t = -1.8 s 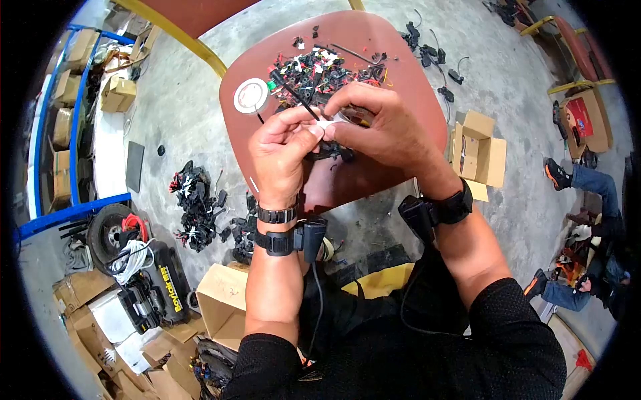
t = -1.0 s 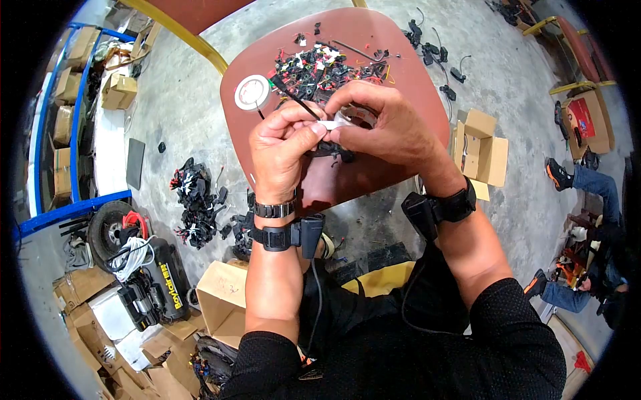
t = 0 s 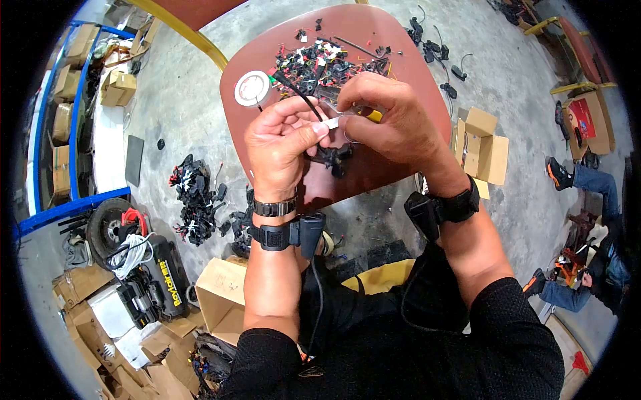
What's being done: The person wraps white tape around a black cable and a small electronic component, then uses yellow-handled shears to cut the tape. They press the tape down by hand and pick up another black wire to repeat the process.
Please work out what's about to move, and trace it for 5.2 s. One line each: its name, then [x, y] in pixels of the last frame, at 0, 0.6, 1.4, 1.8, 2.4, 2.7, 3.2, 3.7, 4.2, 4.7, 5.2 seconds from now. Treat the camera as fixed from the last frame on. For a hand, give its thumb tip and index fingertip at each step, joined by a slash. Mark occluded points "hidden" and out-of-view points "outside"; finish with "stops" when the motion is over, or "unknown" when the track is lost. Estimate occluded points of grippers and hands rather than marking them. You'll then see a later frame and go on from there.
left hand: [323, 124]/[317, 103] [318, 121]/[309, 94] [321, 120]/[309, 90] [323, 121]/[311, 92] [325, 121]/[311, 94] [321, 118]/[302, 90] [317, 113]/[305, 89] [319, 112]/[312, 92] [326, 122]/[321, 98] [325, 121]/[313, 94] [318, 117]/[303, 87]
right hand: [346, 118]/[347, 108] [341, 117]/[343, 105] [341, 118]/[343, 106] [341, 120]/[342, 105] [338, 121]/[340, 109] [343, 114]/[345, 103] [337, 122]/[341, 107] [340, 118]/[340, 106] [337, 125]/[339, 104] [337, 129]/[336, 110] [342, 129]/[342, 108]

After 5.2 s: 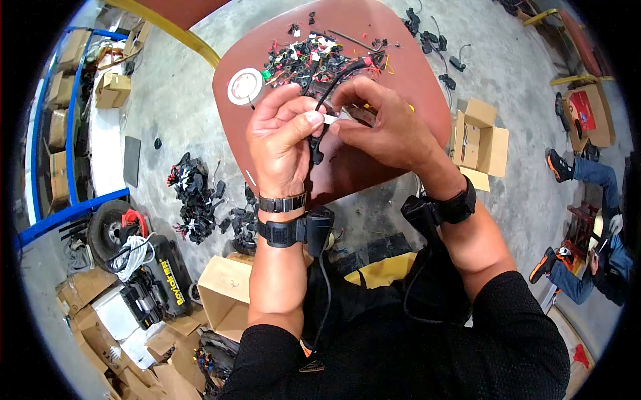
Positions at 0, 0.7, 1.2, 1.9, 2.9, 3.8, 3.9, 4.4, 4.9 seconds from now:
black cable with switch component and red connector: [317, 114] [322, 98] [331, 111] [329, 106] [332, 110] [325, 121] [328, 127] [317, 146] [320, 142]
white tape roll: [355, 117] [356, 107] [359, 115] [359, 113] [354, 114] [349, 131] [347, 132] [328, 151] [327, 164]
left hand: [313, 115]/[296, 84] [317, 102]/[295, 71] [321, 104]/[319, 82] [324, 110]/[316, 87] [325, 113]/[322, 93] [323, 129]/[318, 107] [325, 133]/[318, 113] [313, 146]/[312, 130] [319, 143]/[314, 121]
right hand: [339, 127]/[338, 105] [333, 119]/[341, 88] [339, 125]/[345, 92] [339, 123]/[345, 93] [342, 120]/[345, 100] [349, 113]/[346, 110] [350, 119]/[346, 113] [349, 139]/[336, 131] [334, 142]/[326, 131]

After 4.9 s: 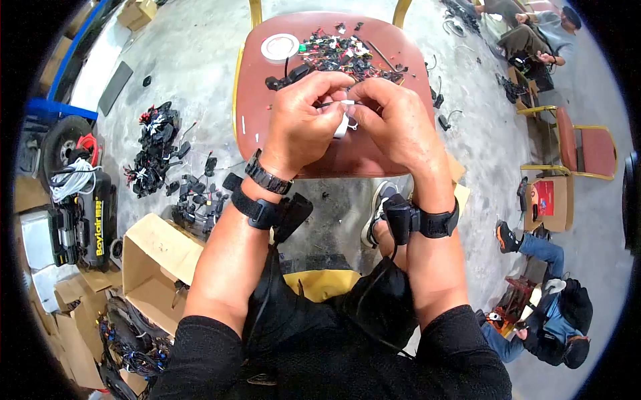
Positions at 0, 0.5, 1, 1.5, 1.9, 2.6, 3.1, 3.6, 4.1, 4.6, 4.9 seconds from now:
black cable with switch component and red connector: [345, 103] [352, 103] [359, 106] [356, 107] [363, 108] [346, 96] [345, 103] [349, 112] [348, 117] stops
white tape roll: [340, 124] [348, 122] [359, 127] [358, 127] [363, 129] [358, 113] [365, 125] [371, 137] hidden hidden hidden
left hand: [342, 104]/[349, 84] [347, 106]/[355, 86] [354, 108]/[363, 87] [348, 108]/[362, 87] [357, 109]/[368, 91] [344, 101]/[340, 74] [343, 105]/[341, 84] [353, 125]/[356, 106] [349, 124]/[351, 115] [349, 124]/[345, 115] [352, 129]/[350, 118]
right hand: [357, 107]/[352, 98] [366, 109]/[360, 100] [348, 149]/[367, 110] [361, 109]/[367, 108] [369, 110]/[376, 110] [390, 98]/[383, 85] [356, 120]/[358, 102] [363, 120]/[369, 117] [361, 123]/[368, 118] [359, 123]/[365, 122] [360, 125]/[363, 121]

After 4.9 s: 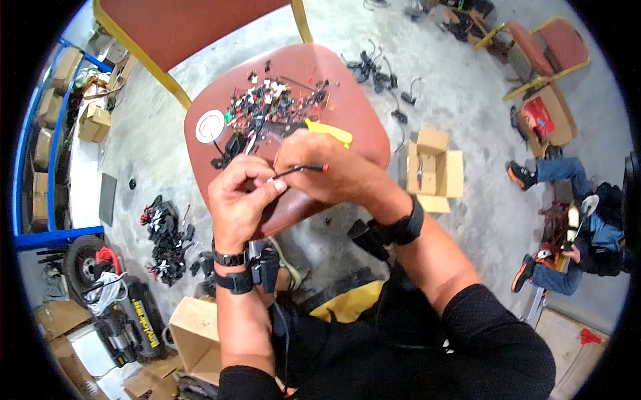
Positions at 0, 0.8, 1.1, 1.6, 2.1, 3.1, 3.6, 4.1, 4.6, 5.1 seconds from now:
black cable with switch component and red connector: [274, 178] [266, 183] [266, 177] [268, 163] [267, 154] [267, 158] [261, 158] [254, 161] stops
white tape roll: hidden hidden hidden hidden hidden [293, 167] [288, 160] [275, 161] [272, 164] [272, 169]
small silver scissors: [279, 141] [279, 141] [279, 141] [279, 141] [279, 141] [279, 141] [279, 141] [279, 141] [288, 145] [296, 149]
left hand: [282, 184]/[274, 178] [271, 184]/[265, 180] [269, 182]/[262, 168] [268, 169]/[253, 146] [268, 157]/[254, 133] [266, 169]/[260, 150] [261, 169]/[257, 150] [252, 163]/[252, 154] [248, 165]/[251, 156] [246, 166]/[251, 158]
right hand: [288, 176]/[287, 172] [285, 183]/[281, 174] [283, 176]/[279, 170] [284, 162]/[279, 153] [282, 155]/[281, 148] [278, 156]/[281, 152] [277, 157]/[270, 134] [326, 123]/[323, 117] [304, 155]/[309, 151] [311, 149]/[306, 143]

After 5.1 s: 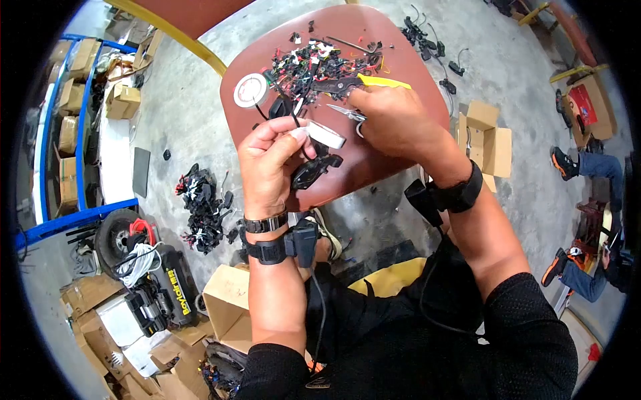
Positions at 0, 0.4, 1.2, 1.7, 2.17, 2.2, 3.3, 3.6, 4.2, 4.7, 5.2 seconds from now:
black cable with switch component and red connector: [299, 128] [308, 131] [314, 127] [321, 128] [328, 133] [329, 134] [326, 132] stops
white tape roll: [325, 135] [329, 134] [336, 138] stops
small silver scissors: [351, 114] [347, 113] [338, 111] [355, 113] [369, 107] [373, 103] [372, 127] [358, 131] [353, 146] [354, 142] [356, 138]
left hand: [295, 132]/[301, 123] [308, 135]/[309, 125] [314, 131]/[312, 116] [318, 136]/[318, 118] [331, 146]/[328, 120] [332, 147]/[330, 120] [326, 143]/[329, 120] [324, 142]/[325, 118] [322, 148]/[330, 124] [322, 149]/[333, 126] [320, 145]/[327, 123]
right hand: [367, 115]/[362, 108] [334, 141]/[319, 117] [355, 128]/[341, 119] [375, 118]/[369, 107] [377, 100]/[364, 91] [377, 98]/[364, 89] [403, 138]/[383, 107] [387, 135]/[379, 116] [356, 177]/[379, 138] [365, 164]/[375, 133] [354, 165]/[370, 130]

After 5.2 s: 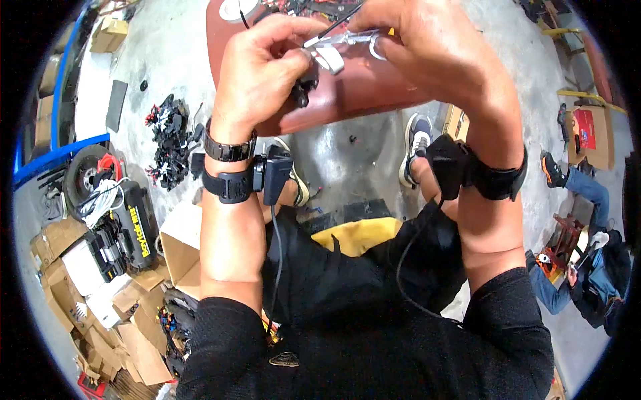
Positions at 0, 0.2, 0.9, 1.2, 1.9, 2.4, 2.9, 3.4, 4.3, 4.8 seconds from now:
black cable with switch component and red connector: [311, 43] [290, 32] [266, 40] [293, 75] [341, 109] [309, 83] [328, 92] [327, 93] stops
white tape roll: [329, 58] [318, 48] [285, 31] [273, 43] [287, 48] stops
small silver scissors: [353, 39] [366, 23] [360, 35] hidden hidden hidden hidden hidden hidden hidden
left hand: [306, 55]/[319, 31] [292, 43]/[294, 19] [266, 51]/[261, 24] [289, 91]/[284, 62] [325, 107]/[343, 107] [299, 82]/[318, 79] [319, 93]/[329, 99] [321, 99]/[329, 102] [317, 100]/[320, 106] [320, 102]/[323, 103]
right hand: [345, 66]/[371, 38] [401, 28]/[381, 9] [365, 23]/[356, 17] [318, 30]/[301, 42] [347, 65]/[342, 81] [335, 62]/[319, 66] [330, 65]/[324, 82] [328, 65]/[321, 72] [324, 64]/[320, 71] [322, 65]/[319, 72]

